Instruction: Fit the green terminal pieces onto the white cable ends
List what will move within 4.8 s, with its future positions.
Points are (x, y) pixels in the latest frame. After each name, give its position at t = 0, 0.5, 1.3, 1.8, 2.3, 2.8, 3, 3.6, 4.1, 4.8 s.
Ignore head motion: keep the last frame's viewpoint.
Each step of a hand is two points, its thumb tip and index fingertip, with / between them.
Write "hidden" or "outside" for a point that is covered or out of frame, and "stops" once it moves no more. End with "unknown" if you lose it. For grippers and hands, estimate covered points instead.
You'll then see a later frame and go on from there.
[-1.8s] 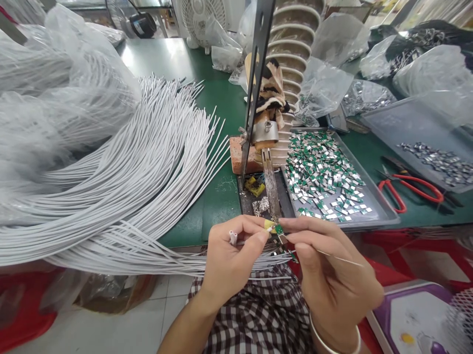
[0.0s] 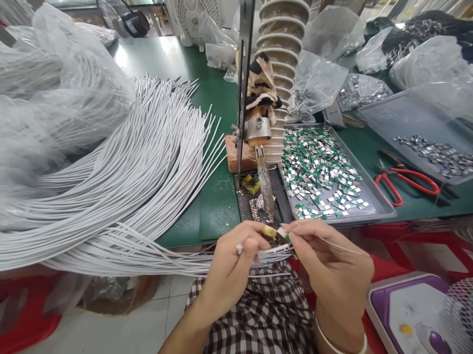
thin solder wire: (333, 244) (328, 280) (314, 238) (339, 194) (323, 238) (325, 240) (327, 246) (330, 254) (321, 234) (319, 248)
green terminal piece: (284, 234) (282, 218) (284, 218) (288, 221) hidden hidden hidden hidden hidden hidden
green terminal piece: hidden hidden hidden hidden (275, 224) (277, 229) (277, 225) (276, 227) (269, 219) (267, 219)
few white cables: (240, 249) (257, 269) (248, 252) (246, 247) (243, 234) (243, 232) (242, 229) (241, 229) (240, 226) (238, 225)
left hand: (212, 236)/(226, 252) (240, 279)/(239, 254) (234, 254)/(231, 259) (229, 245)/(230, 246) (222, 231)/(228, 245) (222, 232)/(226, 247) (222, 228)/(226, 244) (221, 230)/(226, 245) (225, 229)/(222, 245) (223, 231)/(218, 246)
right hand: (253, 237)/(256, 237) (234, 264)/(233, 269) (248, 241)/(246, 260) (267, 196)/(269, 200) (241, 233)/(238, 228) (262, 231)/(246, 221) (255, 235)/(251, 230) (253, 237)/(245, 236) (251, 228)/(244, 223) (246, 238)/(243, 232)

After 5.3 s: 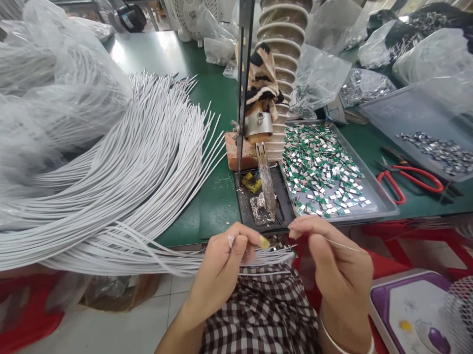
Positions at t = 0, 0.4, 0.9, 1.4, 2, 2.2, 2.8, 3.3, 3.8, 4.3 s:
thin solder wire: (334, 243) (322, 266) (319, 261) (314, 240) (337, 193) (341, 215) (318, 254) (322, 242) (324, 245) (327, 242)
green terminal piece: hidden hidden hidden hidden (307, 194) (297, 209) (278, 221) (278, 226) (279, 219) (278, 223)
few white cables: (231, 241) (256, 261) (247, 252) (244, 246) (231, 246) (237, 242) (245, 237) (241, 234) (236, 225) (236, 231)
left hand: (208, 233)/(221, 245) (232, 266)/(232, 255) (228, 247)/(224, 254) (230, 248)/(227, 251) (215, 239)/(225, 240) (219, 233)/(223, 241) (226, 231)/(228, 244) (226, 233)/(230, 247) (223, 224)/(228, 238) (225, 230)/(228, 240)
right hand: (267, 238)/(254, 238) (233, 257)/(231, 259) (240, 252)/(226, 248) (242, 243)/(233, 255) (271, 191)/(268, 193) (262, 211)/(257, 208) (242, 228)/(241, 220) (245, 233)/(238, 226) (247, 233)/(245, 225) (252, 233)/(245, 233)

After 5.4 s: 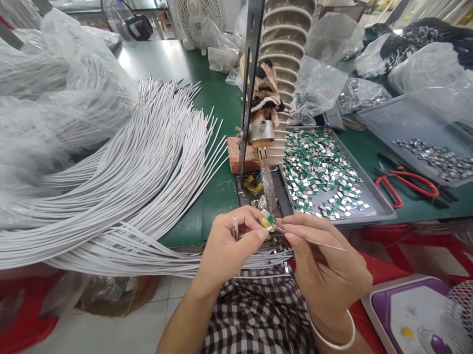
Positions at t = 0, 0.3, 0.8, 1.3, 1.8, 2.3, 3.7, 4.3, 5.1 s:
thin solder wire: (318, 243) (320, 236) (314, 243) (324, 244) (327, 252) (325, 267) (333, 234) (327, 241) (321, 247)
green terminal piece: (269, 218) (271, 219) (277, 223) (276, 228) hidden hidden hidden hidden hidden
few white cables: (236, 227) (239, 227) (239, 227) (237, 233) (215, 245) (261, 256) (247, 240) (247, 240) (243, 236)
left hand: (228, 229)/(223, 244) (228, 230)/(224, 243) (219, 220)/(224, 239) (219, 224)/(224, 243) (197, 233)/(213, 235) (229, 252)/(234, 261) (229, 231)/(232, 244) (226, 233)/(231, 244) (225, 226)/(230, 238)
right hand: (247, 236)/(245, 229) (252, 233)/(253, 228) (247, 231)/(246, 222) (256, 237)/(250, 226) (252, 247)/(251, 241) (244, 258)/(240, 255) (252, 224)/(254, 226) (245, 231)/(243, 231) (241, 239)/(244, 231)

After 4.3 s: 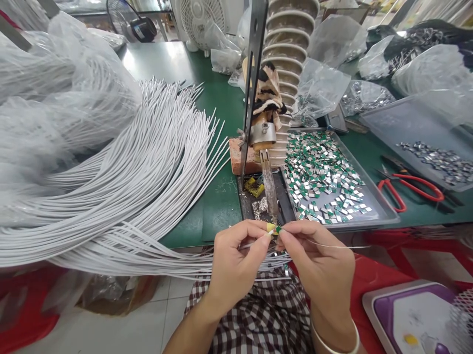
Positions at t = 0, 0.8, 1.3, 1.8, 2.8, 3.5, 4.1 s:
thin solder wire: (329, 246) (323, 252) (322, 240) (325, 239) (323, 245) (313, 299) (320, 278)
few white cables: (248, 243) (243, 239) (249, 244) (246, 239) (248, 240) (252, 278) (254, 265)
left hand: (226, 235)/(231, 247) (225, 229)/(230, 241) (231, 242)/(232, 254) (229, 234)/(224, 247) (234, 234)/(226, 247) (178, 272)/(220, 227) (229, 257)/(229, 273)
right hand: (245, 234)/(243, 234) (242, 242)/(244, 234) (244, 234)/(240, 235) (258, 237)/(251, 224) (253, 236)/(248, 224) (219, 282)/(216, 284) (241, 262)/(236, 261)

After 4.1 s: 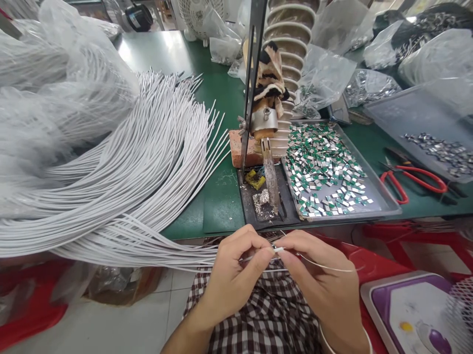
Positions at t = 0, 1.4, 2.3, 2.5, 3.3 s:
thin solder wire: (321, 265) (343, 193) (336, 233) (326, 239) (328, 227)
green terminal piece: hidden (314, 194) (282, 220) stops
few white cables: (255, 255) (258, 240) (250, 231) (249, 227) (257, 230)
left hand: (230, 247)/(230, 263) (232, 236)/(236, 237) (229, 223)/(231, 236) (226, 219)/(230, 232) (236, 228)/(236, 238)
right hand: (242, 251)/(237, 250) (274, 193)/(272, 196) (262, 227)/(253, 217) (251, 227)/(248, 223) (248, 223)/(242, 223)

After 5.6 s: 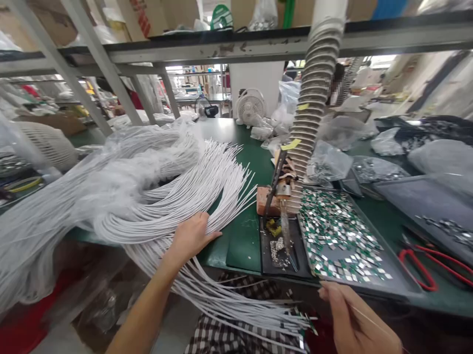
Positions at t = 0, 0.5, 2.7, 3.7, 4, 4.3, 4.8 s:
thin solder wire: (358, 312) (364, 348) (341, 336) (321, 329) (331, 307) (332, 293) (335, 287)
bunch of white cables: (203, 218) (204, 222) (239, 300) (251, 299) (247, 317) (233, 305) (231, 307)
dark tweezers: (293, 258) (293, 258) (293, 258) (293, 258) (293, 258) (291, 267) (291, 293)
silver solder lump: (277, 247) (277, 247) (277, 247) (277, 247) (277, 247) (277, 247) (273, 268)
left hand: (179, 233)/(168, 225) (172, 224)/(164, 222) (233, 327)/(230, 351) (242, 303)/(242, 302) (235, 301)/(238, 304) (228, 301)/(232, 302) (227, 310)/(233, 313)
right hand: (294, 297)/(287, 290) (270, 300)/(263, 292) (289, 316)/(261, 323) (252, 304)/(245, 297) (256, 286)/(250, 300) (249, 257)/(251, 272) (252, 266)/(255, 298)

